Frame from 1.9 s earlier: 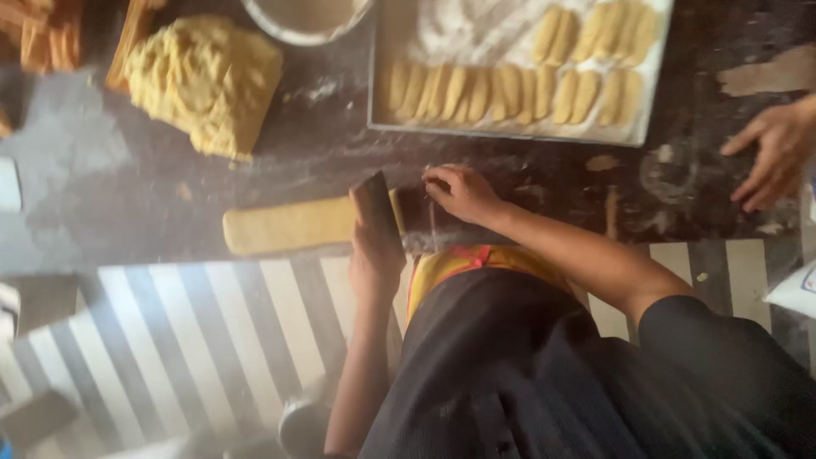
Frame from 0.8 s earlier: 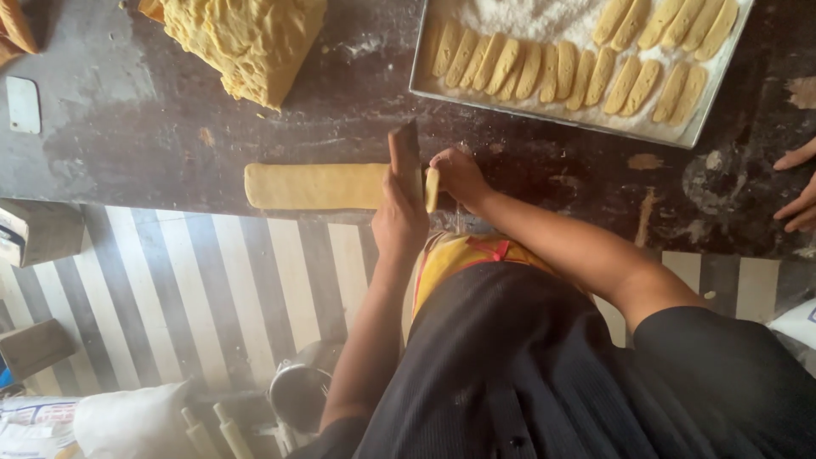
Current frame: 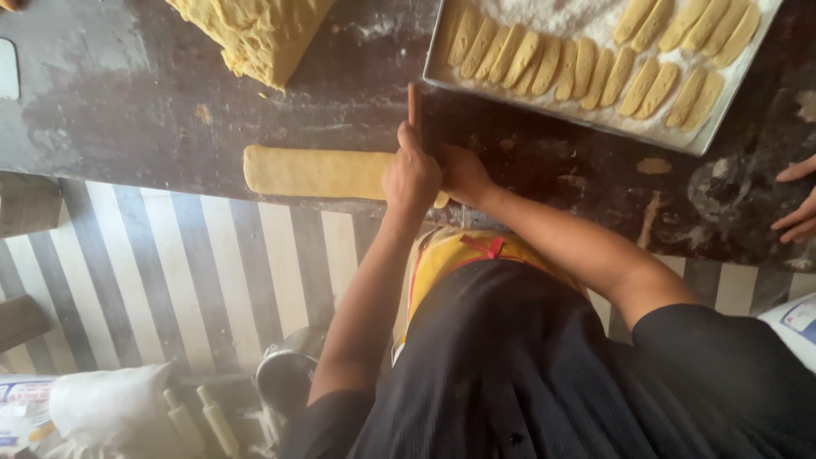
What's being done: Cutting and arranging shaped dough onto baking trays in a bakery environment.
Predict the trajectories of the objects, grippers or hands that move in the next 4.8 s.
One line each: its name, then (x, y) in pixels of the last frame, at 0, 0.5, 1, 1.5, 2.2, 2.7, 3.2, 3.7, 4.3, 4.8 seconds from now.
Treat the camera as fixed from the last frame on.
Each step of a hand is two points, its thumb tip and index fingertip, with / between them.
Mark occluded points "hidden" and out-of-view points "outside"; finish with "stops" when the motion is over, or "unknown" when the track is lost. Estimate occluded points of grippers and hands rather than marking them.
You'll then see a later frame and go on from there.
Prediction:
dough scraper with wooden handle: (414, 117) (393, 173) (392, 185) (382, 181) (408, 120) (402, 167) (412, 160) (393, 167) (393, 198) (383, 177)
pair of dough strips: (440, 199) (443, 174) outside outside stops
pair of dough strips: hidden hidden hidden hidden hidden (433, 189) (440, 201) (438, 190) outside outside
left hand: (422, 154)/(403, 124) (400, 199)/(378, 185) (396, 216)/(372, 195) (390, 206)/(368, 184) (416, 154)/(402, 134) (404, 202)/(387, 172) (423, 191)/(395, 163) (405, 195)/(379, 178) (398, 224)/(370, 205) (391, 202)/(369, 180)
right hand: (424, 172)/(426, 161) (439, 162)/(438, 152) (449, 13)/outside (430, 162)/(431, 143) (414, 176)/(421, 181) (427, 165)/(428, 153) (418, 161)/(420, 158) (434, 162)/(430, 157) (491, 13)/(487, 1) (432, 163)/(433, 141)

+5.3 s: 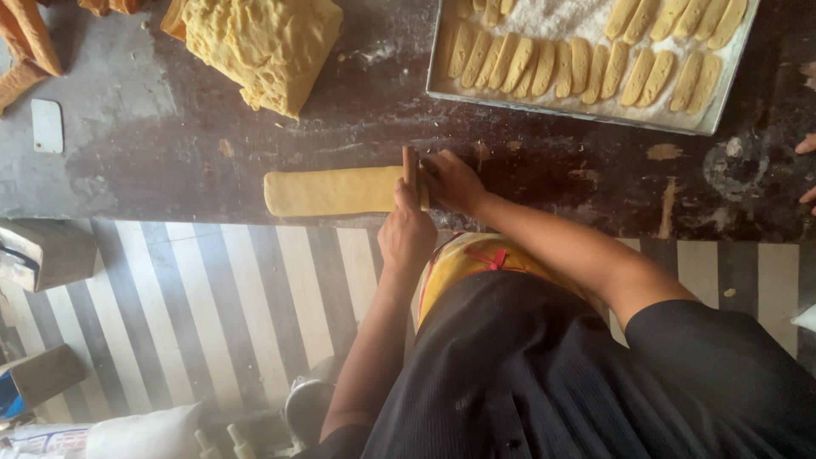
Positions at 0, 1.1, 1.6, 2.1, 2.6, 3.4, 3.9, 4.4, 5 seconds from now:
dough scraper with wooden handle: (411, 175) (414, 175) (391, 184) (396, 213) (379, 221) (407, 169) (397, 186) (402, 160) (394, 198)
pair of dough strips: hidden (438, 208) (436, 197) (513, 40) (537, 14) stops
left hand: (416, 208)/(396, 178) (426, 195)/(406, 187) (405, 205)/(383, 196) (401, 233)/(373, 213) (393, 222)/(380, 213) (417, 192)/(394, 178) (404, 210)/(382, 189) (416, 195)/(394, 170) (398, 223)/(375, 202)
right hand: (420, 173)/(423, 169) (420, 177)/(427, 175) (431, 179)/(426, 177) (506, 45)/(506, 36) (437, 175)/(433, 164) (416, 181)/(422, 182) (420, 176)/(420, 172) (411, 177)/(416, 177) (433, 184)/(434, 177)

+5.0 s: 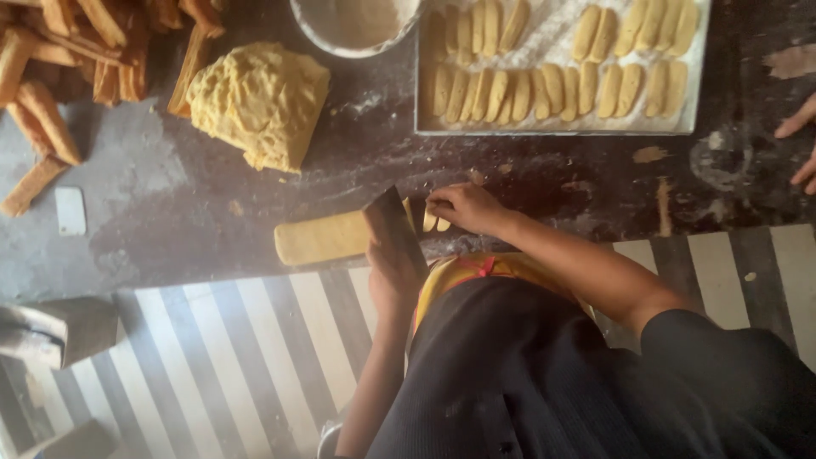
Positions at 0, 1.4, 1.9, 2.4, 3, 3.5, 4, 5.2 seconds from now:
dough scraper with wooden handle: (394, 228) (394, 216) (392, 188) (392, 218) (382, 194) (404, 186) (420, 207) (389, 157)
pair of dough strips: (436, 218) (540, 36) stops
pair of dough strips: hidden hidden (421, 222) (418, 225) (423, 221) (495, 154) (577, 31) (577, 31)
left hand: (401, 251)/(376, 235) (401, 246)/(381, 222) (402, 216)/(380, 196) (397, 243)/(379, 223) (400, 223)/(372, 203) (409, 211)/(383, 187) (427, 225)/(400, 208) (401, 189)/(380, 169)
right hand: (429, 209)/(429, 202) (406, 210)/(412, 207) (415, 199)/(417, 203) (410, 208)/(408, 195) (415, 211)/(413, 206) (490, 152)/(489, 146) (493, 135)/(486, 122) (408, 214)/(410, 219)

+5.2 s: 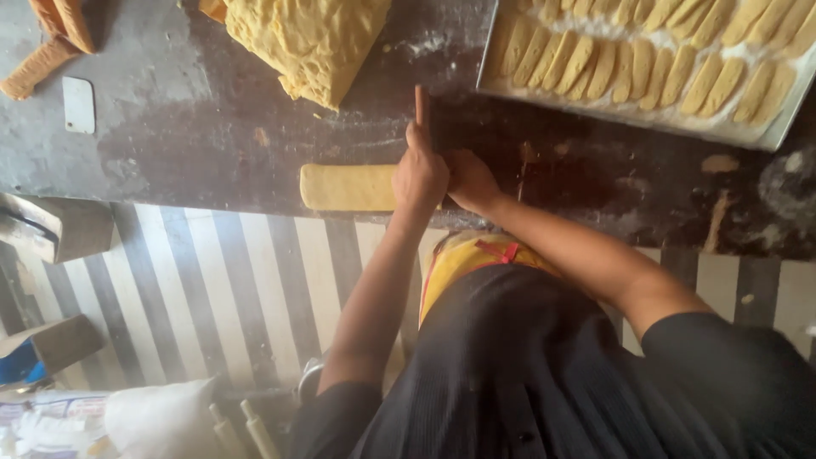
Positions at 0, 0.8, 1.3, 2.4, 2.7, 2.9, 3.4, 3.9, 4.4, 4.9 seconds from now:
dough scraper with wooden handle: (422, 116) (411, 185) (419, 126) (442, 188) (447, 198) (422, 196) (411, 172) (423, 164) (411, 157) (411, 171)
pair of dough strips: hidden (437, 199) (450, 201) outside outside stops
left hand: (429, 153)/(410, 128) (416, 217)/(397, 189) (430, 155)/(406, 126) (448, 204)/(416, 179) (456, 212)/(421, 187) (434, 222)/(398, 194) (419, 193)/(393, 171) (428, 192)/(404, 161) (424, 183)/(392, 157) (414, 205)/(394, 173)
right hand: (431, 181)/(432, 186) (426, 172)/(428, 157) (434, 171)/(435, 164) outside (638, 56)/(630, 59) (508, 141)/(506, 131) (436, 170)/(439, 146) (429, 159)/(431, 152) (441, 151)/(437, 152) (420, 163)/(424, 148)

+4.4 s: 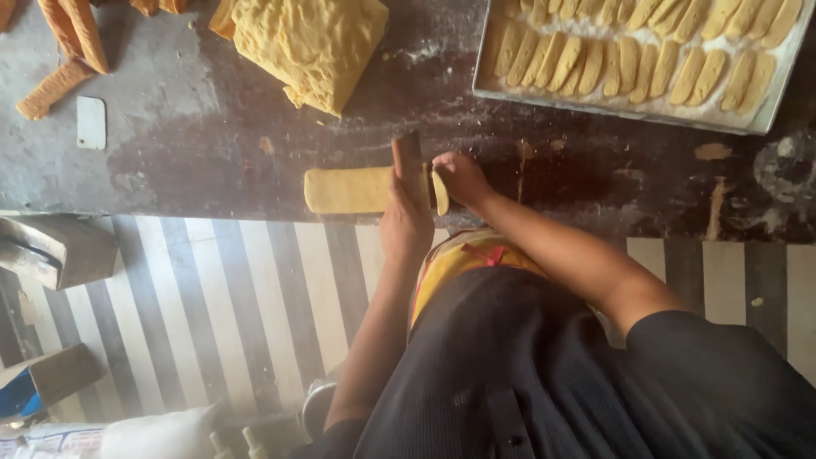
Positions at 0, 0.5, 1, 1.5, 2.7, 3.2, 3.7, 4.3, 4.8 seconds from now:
dough scraper with wooden handle: (408, 164) (408, 179) (400, 144) (399, 183) (396, 175) (410, 166) (397, 167) (401, 178) (401, 135)
pair of dough strips: (440, 193) (435, 197) (439, 185) (467, 159) hidden hidden hidden hidden hidden
left hand: (421, 190)/(390, 164) (410, 212)/(392, 180) (413, 178)/(387, 145) (423, 202)/(377, 180) (401, 194)/(383, 176) (417, 187)/(395, 165) (406, 198)/(381, 171) (402, 213)/(384, 182) (410, 169)/(387, 142)
right hand: (438, 161)/(434, 162) (417, 172)/(421, 157) (434, 169)/(436, 155) (461, 165)/(460, 151) (438, 180)/(438, 157) (420, 168)/(422, 167) (425, 166)/(428, 162) (414, 170)/(415, 158) (419, 171)/(425, 159)

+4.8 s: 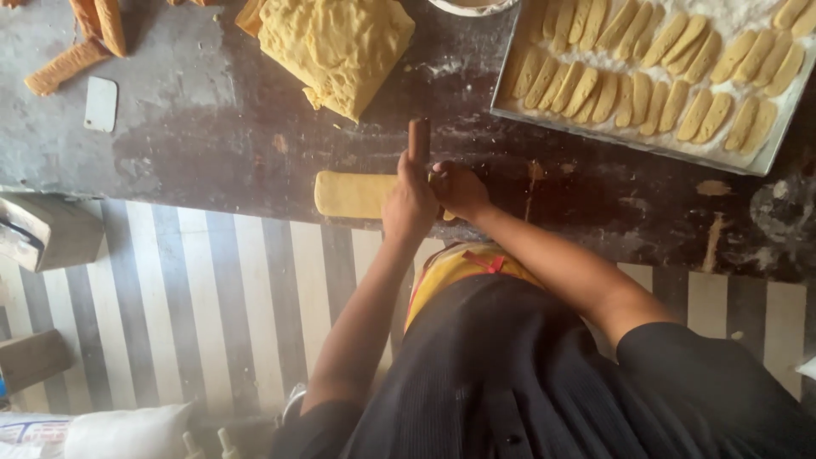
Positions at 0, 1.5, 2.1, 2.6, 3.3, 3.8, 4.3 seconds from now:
dough scraper with wooden handle: (418, 145) (366, 208) (321, 229) (313, 228) (317, 203) (328, 211) (319, 224)
long flat dough slab: (362, 196) (384, 197) (365, 196) (377, 200) stops
left hand: (424, 180)/(403, 151) (375, 222)/(345, 208) (328, 243)/(300, 232) (322, 240)/(290, 227) (317, 235)/(307, 205) (328, 243)/(321, 210) (322, 246)/(309, 205)
right hand: (431, 183)/(436, 171) (423, 212)/(417, 163) (386, 239)/(377, 183) (386, 243)/(370, 190) (364, 243)/(345, 188) (355, 244)/(331, 190) (375, 231)/(366, 180)

